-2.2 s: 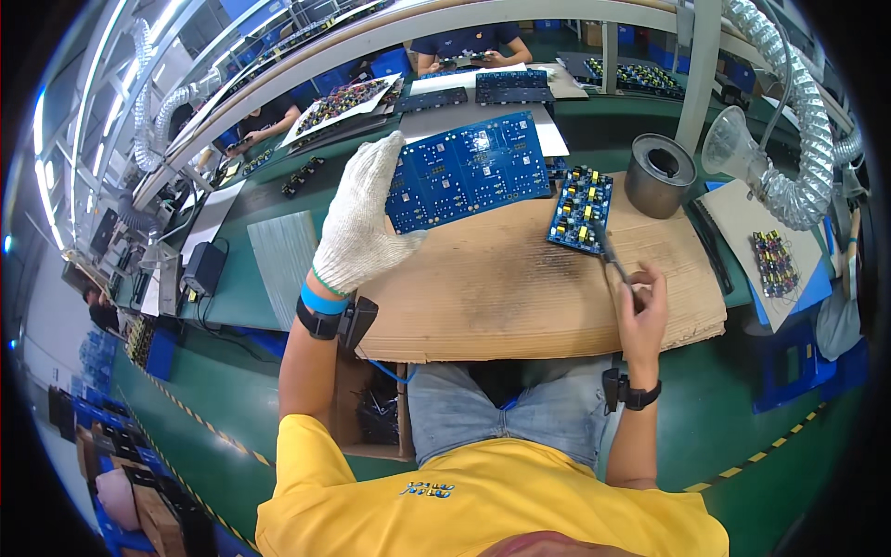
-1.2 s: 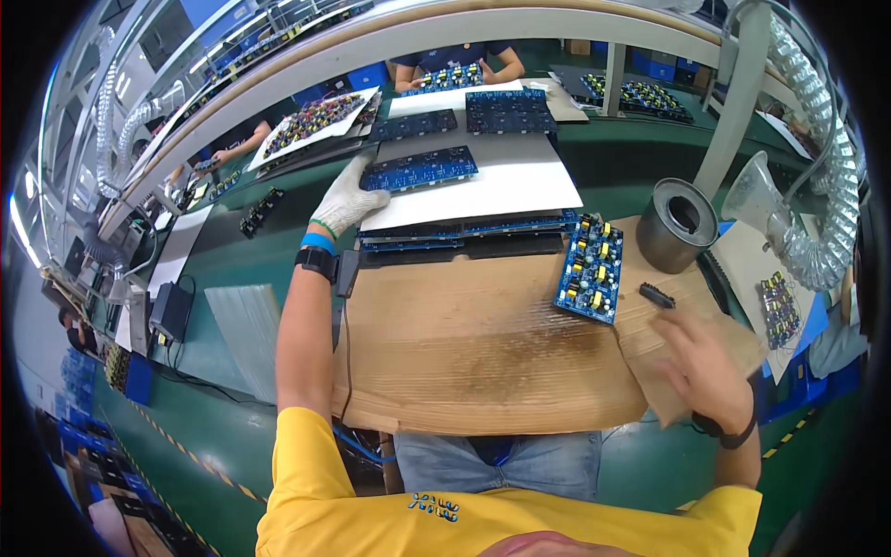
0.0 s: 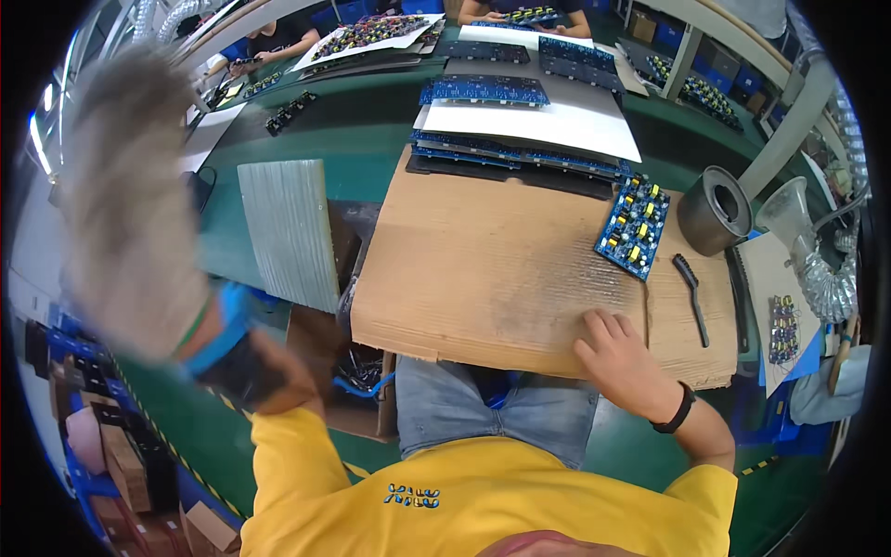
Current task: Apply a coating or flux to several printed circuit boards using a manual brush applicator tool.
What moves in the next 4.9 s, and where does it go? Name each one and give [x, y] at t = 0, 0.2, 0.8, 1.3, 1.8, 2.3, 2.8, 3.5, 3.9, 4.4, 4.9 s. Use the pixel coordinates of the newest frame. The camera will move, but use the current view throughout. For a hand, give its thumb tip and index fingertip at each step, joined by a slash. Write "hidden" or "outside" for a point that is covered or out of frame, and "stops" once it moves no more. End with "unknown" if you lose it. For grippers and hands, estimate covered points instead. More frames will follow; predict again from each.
blue circuit board: [484, 92] [484, 92] [477, 82] [477, 67] [482, 51] stops
blue circuit board with yellow components: [632, 226] [632, 226] [632, 226] [632, 226] [632, 226] [632, 226] [632, 226] [665, 254] [548, 292] [552, 278] [546, 279]
black brush: [693, 297] [693, 297] [693, 297] [693, 297] [693, 297] [693, 297] [693, 297] [693, 297] [693, 297] [687, 298] [744, 213]
left hand: [182, 147]/[171, 103] [417, 79]/[395, 58] [443, 116]/[416, 112] [444, 121]/[420, 114] [444, 121]/[421, 114] [442, 120]/[420, 113] [440, 114]/[420, 98] [452, 122]/[448, 81] [495, 322]/[511, 235] [510, 311]/[510, 247] [505, 313]/[498, 256]
right hand: [591, 368]/[585, 343] [587, 312]/[581, 278] [488, 95]/[492, 83] [486, 72]/[492, 66] [503, 53]/[512, 43] [584, 77]/[588, 70] [628, 103]/[646, 100] [660, 253]/[674, 234] [626, 267]/[566, 271] [694, 325]/[701, 320] [762, 217]/[763, 219]

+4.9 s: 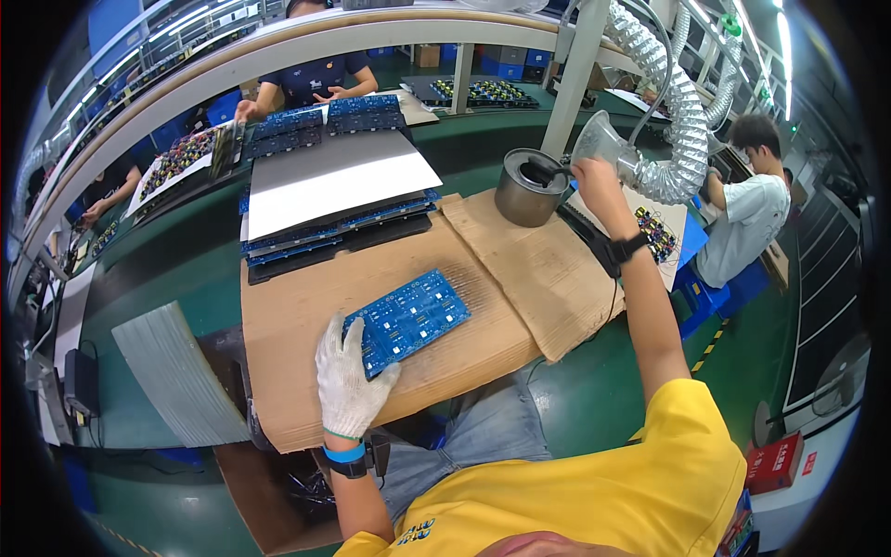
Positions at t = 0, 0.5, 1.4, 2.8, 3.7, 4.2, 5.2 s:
black brush: [560, 171] [551, 172] [558, 205] [398, 382] [453, 336] [482, 326] [462, 339]
left hand: [389, 368]/[357, 323] [390, 367]/[358, 323] [388, 377]/[348, 318] [384, 383]/[353, 318] stops
right hand: [575, 165]/[577, 166] [555, 161]/[562, 165] [565, 221]/[558, 210] [442, 390]/[411, 368] [471, 371]/[444, 340] [497, 354]/[477, 331] [483, 369]/[462, 348]

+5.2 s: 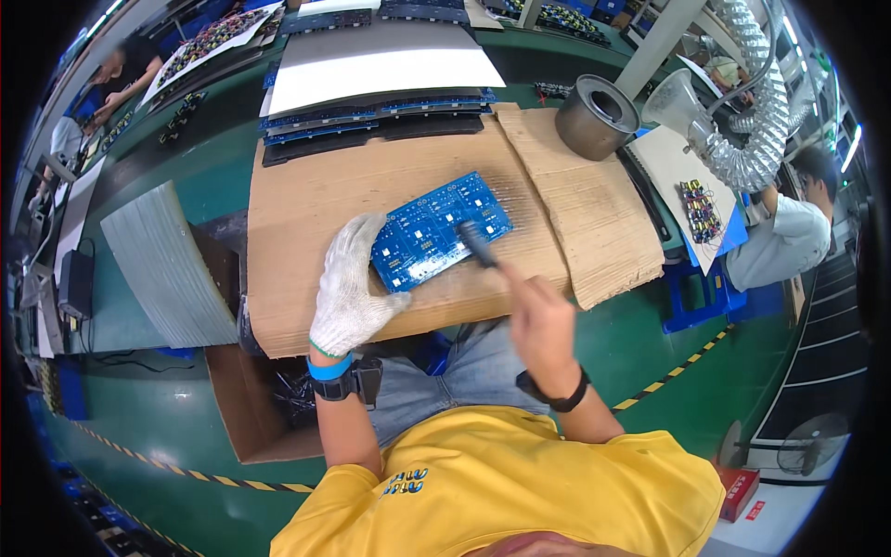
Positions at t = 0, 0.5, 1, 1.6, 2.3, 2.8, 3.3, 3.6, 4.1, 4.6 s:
blue circuit board with yellow components: [440, 231] [439, 231] [451, 241] [482, 145] [422, 29] stops
black brush: [489, 260] [520, 191] [590, 196] [590, 197] [591, 198] [591, 198] [591, 198] [591, 198] [589, 204] [617, 111]
narrow black circuit board with red wires: [553, 91] [553, 91] [553, 91] [553, 91] hidden hidden [540, 37] [451, 228] [468, 227] [467, 228]
left hand: [399, 296]/[379, 222] [402, 297]/[375, 218] [415, 294]/[385, 210] [437, 194]/[423, 94] [429, 172]/[419, 147] [431, 175]/[424, 155] [419, 170]/[417, 152] [434, 212]/[438, 184] [437, 270]/[433, 232] [432, 267]/[426, 231]
right hand: [511, 300]/[494, 271] [545, 214]/[538, 193] [606, 223]/[610, 197] [508, 193]/[495, 90] [439, 53]/[435, 22] [528, 84]/[522, 77] [539, 62]/[546, 44] [474, 237]/[456, 201] [603, 217]/[610, 211] [631, 99]/[634, 104]

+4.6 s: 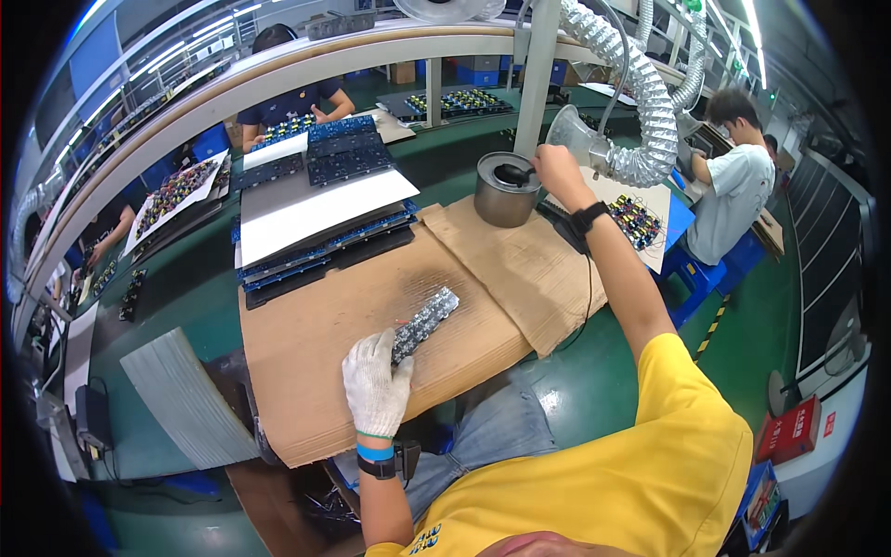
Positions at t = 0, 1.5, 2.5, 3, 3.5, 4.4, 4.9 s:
black brush: [529, 171] [425, 371] [425, 370] [433, 348] [434, 348] [430, 357] [531, 265]
right hand: [531, 158]/[535, 160] [454, 382]/[438, 365] [464, 372]/[445, 357] [473, 355]/[453, 340] [469, 350]/[454, 337] [468, 354]/[454, 342] [538, 280]/[539, 264]

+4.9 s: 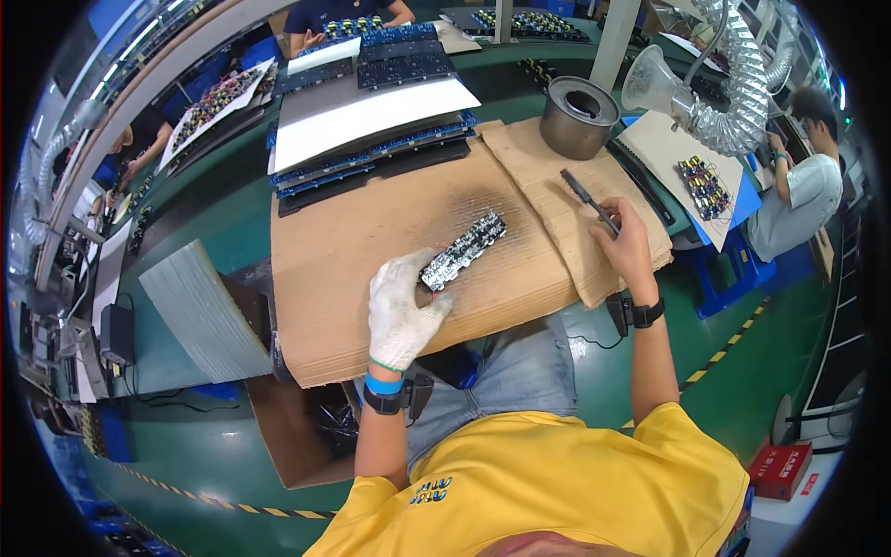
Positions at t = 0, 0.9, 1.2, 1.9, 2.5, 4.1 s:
black brush: [592, 205] [596, 215] [596, 215] [596, 215] [596, 215] [608, 103]
narrow black circuit board with red wires: [464, 251] [417, 131] [410, 82] [415, 88] stops
blue circuit board with yellow components: [539, 72] [539, 72] [539, 72] [513, 74] [516, 44] [400, 262]
left hand: [440, 296]/[431, 255] [393, 156]/[378, 124] [403, 181]/[395, 162] [423, 190]/[422, 180] [424, 186]/[424, 177] [412, 301]/[373, 250]
right hand: [597, 223]/[602, 206] [463, 132]/[454, 107] [436, 94]/[434, 77] [513, 92]/[542, 71] [533, 27]/[522, 46] [618, 97]/[618, 96]

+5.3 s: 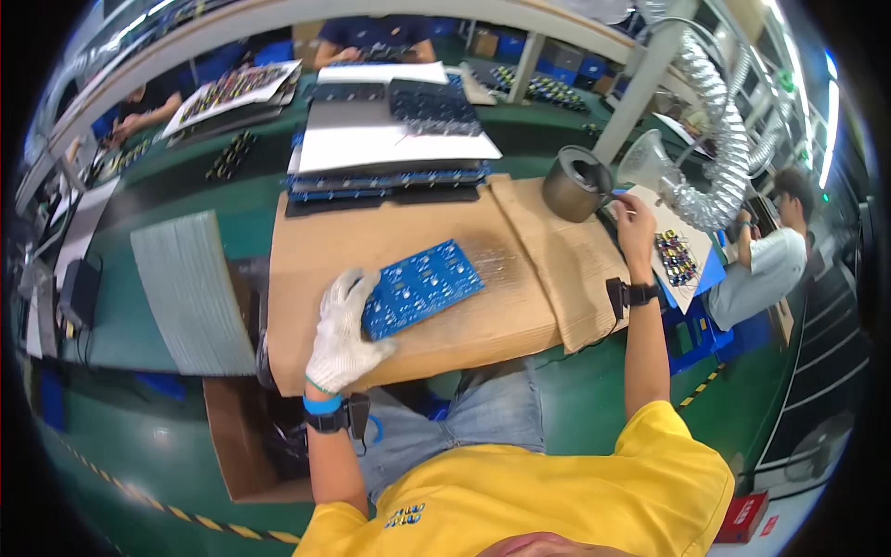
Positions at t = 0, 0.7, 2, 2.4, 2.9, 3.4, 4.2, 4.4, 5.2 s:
black brush: [610, 195] [442, 265] [412, 339] [477, 304] [508, 290] [457, 304] [573, 251] stops
left hand: [388, 343]/[371, 278] [391, 343]/[352, 266] [391, 350]/[374, 279] [388, 352]/[375, 282] [388, 351]/[377, 282] [389, 351]/[366, 275] [397, 340]/[376, 271] [392, 293]/[388, 234] [347, 176]/[357, 163]
right hand: [611, 201]/[611, 194] [457, 281]/[447, 267] [459, 355]/[444, 336] [496, 341]/[482, 321] [525, 311]/[517, 297] [485, 327]/[473, 307] [579, 267]/[578, 254] [583, 273]/[582, 260] [451, 131]/[444, 118]

